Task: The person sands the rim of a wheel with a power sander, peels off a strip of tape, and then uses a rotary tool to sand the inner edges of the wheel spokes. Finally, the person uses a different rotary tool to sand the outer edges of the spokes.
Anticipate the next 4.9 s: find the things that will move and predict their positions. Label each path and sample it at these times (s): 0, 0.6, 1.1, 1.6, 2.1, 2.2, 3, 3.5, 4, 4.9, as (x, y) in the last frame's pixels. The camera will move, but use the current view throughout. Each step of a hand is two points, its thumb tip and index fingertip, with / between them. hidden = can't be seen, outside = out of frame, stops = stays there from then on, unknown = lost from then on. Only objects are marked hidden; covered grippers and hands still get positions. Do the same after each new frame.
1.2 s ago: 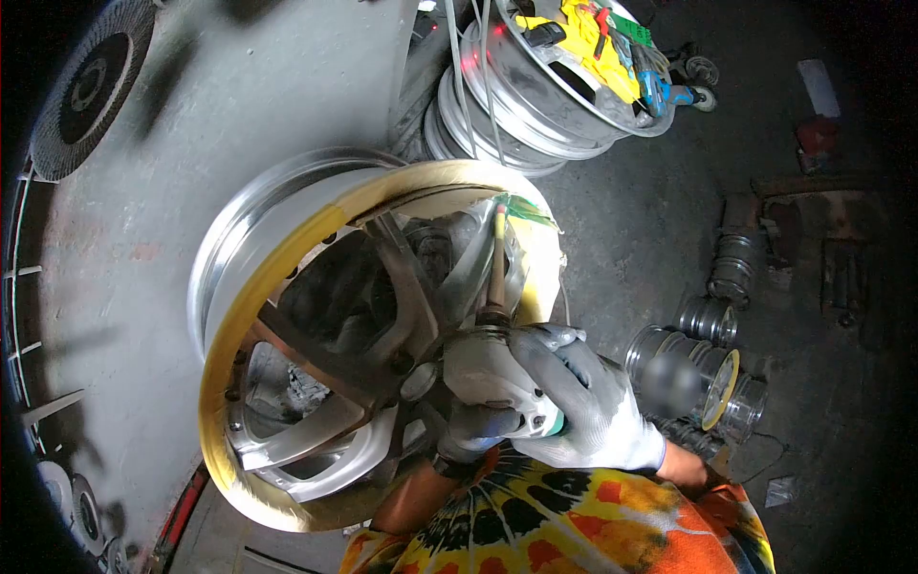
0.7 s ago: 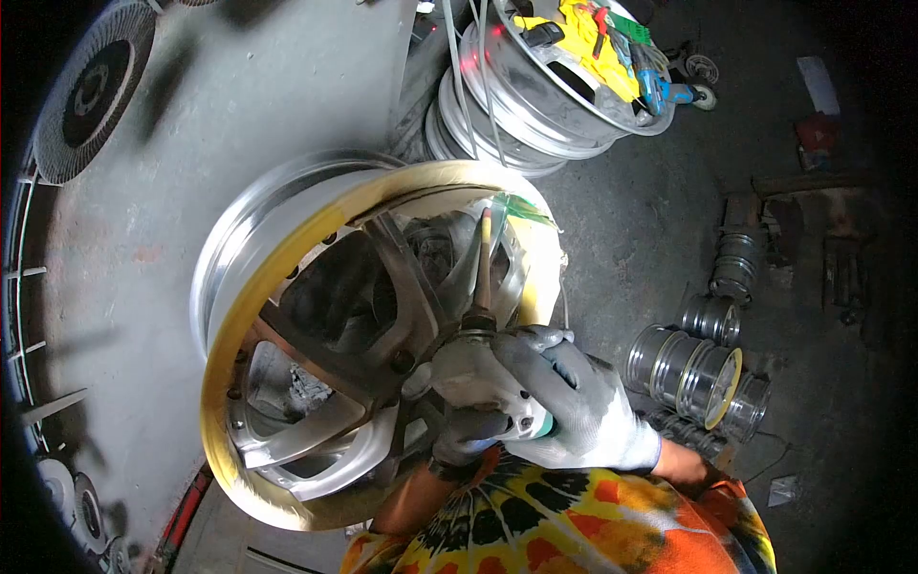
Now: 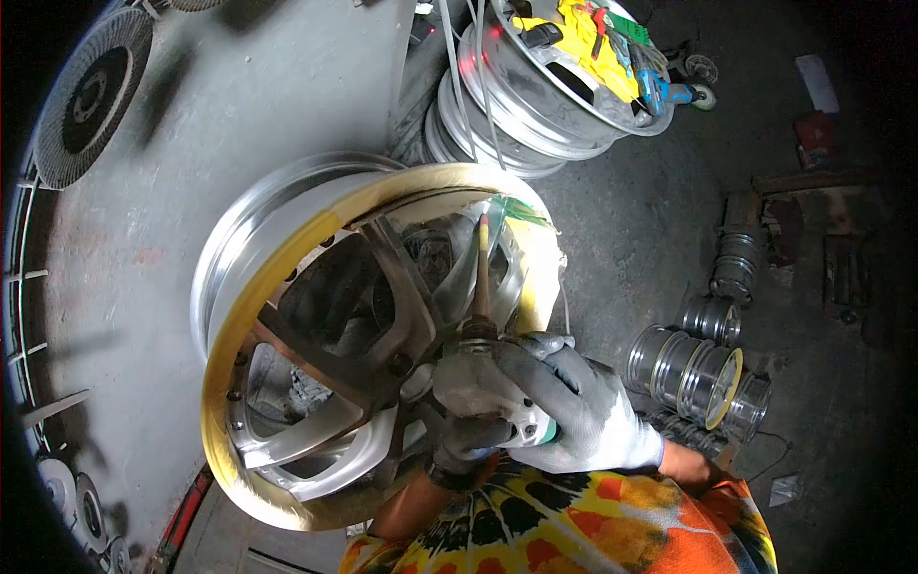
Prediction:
green and white angle grinder with long sanding tip: (480, 383) (477, 402) (489, 371) (481, 382) (485, 368) (480, 384) (487, 378) (495, 376) (498, 360) (499, 365)
left hand: (484, 360)/(478, 353) (478, 375)/(494, 369) (480, 365)/(503, 359) (490, 368)/(512, 362) (492, 387)/(514, 362) (494, 398)/(514, 369) (484, 390)/(515, 364) (470, 383)/(511, 364) (483, 374)/(517, 350) (481, 369)/(523, 353)
right hand: (507, 431)/(509, 353) (514, 447)/(511, 378) (514, 432)/(515, 342) (515, 430)/(518, 350) (509, 431)/(514, 339) (512, 441)/(514, 354) (514, 431)/(516, 344) (522, 433)/(520, 346) (516, 420)/(523, 324) (523, 424)/(522, 330)

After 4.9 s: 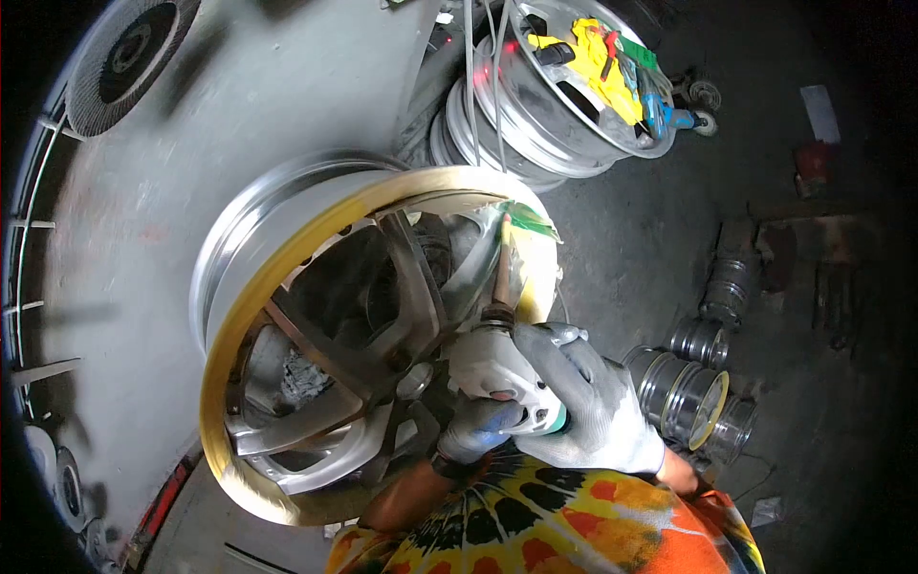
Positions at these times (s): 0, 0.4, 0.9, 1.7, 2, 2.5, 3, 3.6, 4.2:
green and white angle grinder with long sanding tip: (496, 367) (488, 369) (495, 370) (690, 374) (696, 361) (696, 284) (726, 251) (721, 236) (693, 287)
silver spoked wheel with yellow-taped rim: (379, 346) (379, 346) (379, 346) (379, 346) (379, 346) (352, 328) (351, 314) (352, 312) (403, 371)
left hand: (475, 373)/(517, 360) (486, 387)/(515, 356) (503, 399)/(519, 359) (632, 465)/(645, 407) (640, 429)/(610, 380) (256, 482)/(222, 483) (265, 479)/(254, 481) (458, 442)/(447, 437) outside
right hand: (520, 423)/(527, 329) (506, 428)/(508, 332) (516, 429)/(522, 338) (665, 442)/(697, 352) (698, 389)/(710, 337) (717, 281)/(686, 263) (750, 242)/(718, 225) (748, 230)/(711, 209) (724, 292)/(664, 271)

